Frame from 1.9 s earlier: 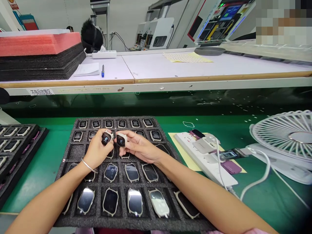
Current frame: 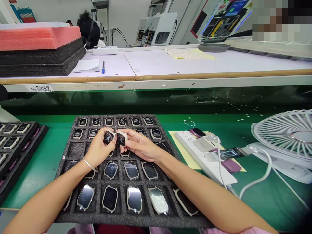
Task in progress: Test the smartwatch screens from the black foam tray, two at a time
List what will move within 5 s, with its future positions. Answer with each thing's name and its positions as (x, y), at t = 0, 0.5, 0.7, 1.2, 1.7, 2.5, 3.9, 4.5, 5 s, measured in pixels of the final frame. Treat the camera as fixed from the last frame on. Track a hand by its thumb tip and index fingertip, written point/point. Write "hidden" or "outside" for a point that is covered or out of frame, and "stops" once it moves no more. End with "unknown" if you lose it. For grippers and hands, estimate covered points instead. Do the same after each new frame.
silver-cased smartwatch: (108, 137) (109, 134) (111, 134) (114, 136) (115, 137) (116, 138) (115, 138) outside (107, 131)
silver-cased smartwatch: (121, 138) (122, 135) (125, 133) (126, 135) (126, 135) (128, 136) (127, 136) (124, 135) (194, 216)
left hand: (115, 140)/(113, 133) (114, 133)/(110, 124) (111, 130)/(111, 124) (115, 136)/(113, 129) (117, 139)/(114, 131) stops
right hand: (125, 142)/(117, 133) (126, 135)/(118, 128) (127, 132)/(122, 125) (126, 139)/(122, 129) (125, 138)/(122, 129) (124, 140)/(122, 131) (125, 139)/(122, 131) (124, 145)/(119, 126) unknown

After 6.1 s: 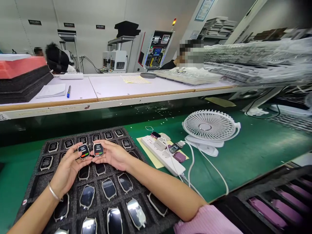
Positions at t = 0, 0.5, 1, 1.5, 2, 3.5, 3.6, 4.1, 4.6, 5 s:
silver-cased smartwatch: (84, 151) (86, 151) (84, 152) (84, 152) (84, 152) (88, 154) (88, 154) (79, 133) (56, 60) (58, 59)
silver-cased smartwatch: (98, 150) (101, 147) (101, 147) (99, 148) (99, 149) (101, 149) (101, 149) (99, 129) (91, 56) (98, 52)
left hand: (83, 151)/(82, 142) (85, 151)/(85, 143) (87, 156)/(85, 144) (89, 158)/(84, 142) (90, 159)/(85, 142) (87, 160)/(88, 145) (87, 160)/(88, 145) (78, 138)/(80, 123) (66, 75)/(57, 38) (77, 70)/(61, 35)
right hand: (100, 142)/(94, 143) (102, 139)/(97, 140) (103, 140)/(98, 140) (99, 154)/(95, 139) (99, 157)/(94, 141) (99, 156)/(97, 143) (99, 156)/(96, 143) (98, 120)/(94, 120) (90, 59)/(83, 38) (97, 68)/(88, 31)

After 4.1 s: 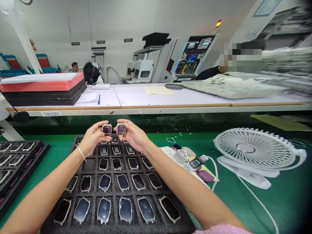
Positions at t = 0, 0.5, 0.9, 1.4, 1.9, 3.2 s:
silver-cased smartwatch: (107, 130) (105, 83) (108, 83) (104, 139) (106, 142) (105, 147)
silver-cased smartwatch: (121, 130) (126, 81) (131, 81) (118, 137) (117, 140) (118, 146)
left hand: (106, 134)/(108, 123) (110, 93)/(106, 71) (118, 91)/(110, 71) (110, 142)/(106, 130) (110, 145)/(107, 135) (104, 146)/(104, 140)
right hand: (122, 122)/(118, 122) (125, 84)/(121, 70) (130, 91)/(126, 69) (118, 143)/(114, 130) (117, 144)/(114, 135) (119, 146)/(116, 139)

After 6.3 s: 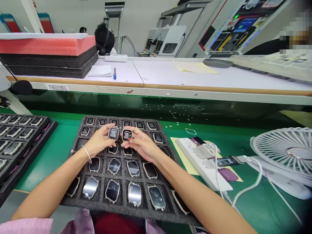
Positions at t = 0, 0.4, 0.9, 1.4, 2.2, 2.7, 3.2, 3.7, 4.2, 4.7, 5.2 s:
silver-cased smartwatch: (114, 133) (83, 145) stops
silver-cased smartwatch: (127, 135) (105, 144) hidden hidden hidden hidden hidden hidden hidden hidden hidden
silver-cased smartwatch: (113, 149) (113, 149) (112, 148) (118, 136) (112, 135) stops
silver-cased smartwatch: (128, 150) (128, 150) (128, 150) (129, 145) (124, 139) (125, 139) stops
left hand: (117, 142)/(115, 126) (84, 149)/(87, 137) (111, 146)/(108, 143) (121, 142)/(118, 139) (116, 138)/(115, 132) stops
right hand: (128, 141)/(125, 129) (104, 151)/(101, 140) (121, 141)/(124, 141) (127, 146)/(128, 144) (125, 142)/(122, 133) (128, 142)/(121, 131) (129, 142)/(123, 131) stops

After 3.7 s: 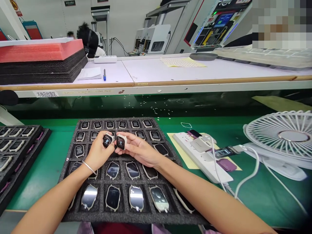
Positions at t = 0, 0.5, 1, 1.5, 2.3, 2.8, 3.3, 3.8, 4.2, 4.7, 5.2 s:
silver-cased smartwatch: (107, 140) (106, 140) (105, 140) (106, 140) (107, 140) (112, 138) (114, 139) (115, 140) (115, 140) (116, 142) (116, 142)
silver-cased smartwatch: (121, 142) (121, 142) (122, 141) (122, 141) (122, 141) (126, 137) (127, 139) stops
left hand: (113, 143)/(111, 135) (110, 143)/(110, 135) (110, 143)/(110, 135) (111, 143)/(110, 135) (114, 143)/(111, 135) (113, 135)/(112, 129) (115, 138)/(113, 133) (117, 142)/(114, 135) (118, 143)/(114, 135) (116, 138)/(116, 136) (116, 143)/(116, 136)
right hand: (124, 145)/(117, 134) (125, 145)/(118, 134) (126, 145)/(119, 133) (126, 145)/(119, 134) (125, 144)/(118, 133) (128, 133)/(122, 129) (125, 142)/(123, 132) (124, 142)/(122, 133) (125, 144)/(122, 133) (127, 135)/(123, 134) (126, 143)/(123, 134)

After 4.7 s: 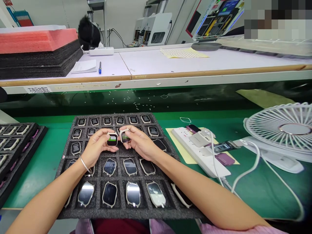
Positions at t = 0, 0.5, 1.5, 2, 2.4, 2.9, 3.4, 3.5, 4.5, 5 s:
silver-cased smartwatch: (112, 139) (112, 139) (111, 136) (107, 134) (100, 131) (107, 131) (112, 133) stops
silver-cased smartwatch: (124, 136) (125, 136) (124, 135) (120, 145) (122, 136) (124, 129) stops
left hand: (112, 135)/(112, 133) (113, 140)/(113, 133) (116, 142)/(113, 129) unknown
right hand: (124, 132)/(120, 131) (122, 140)/(120, 130) (123, 140)/(119, 129) (123, 160)/(114, 135) unknown

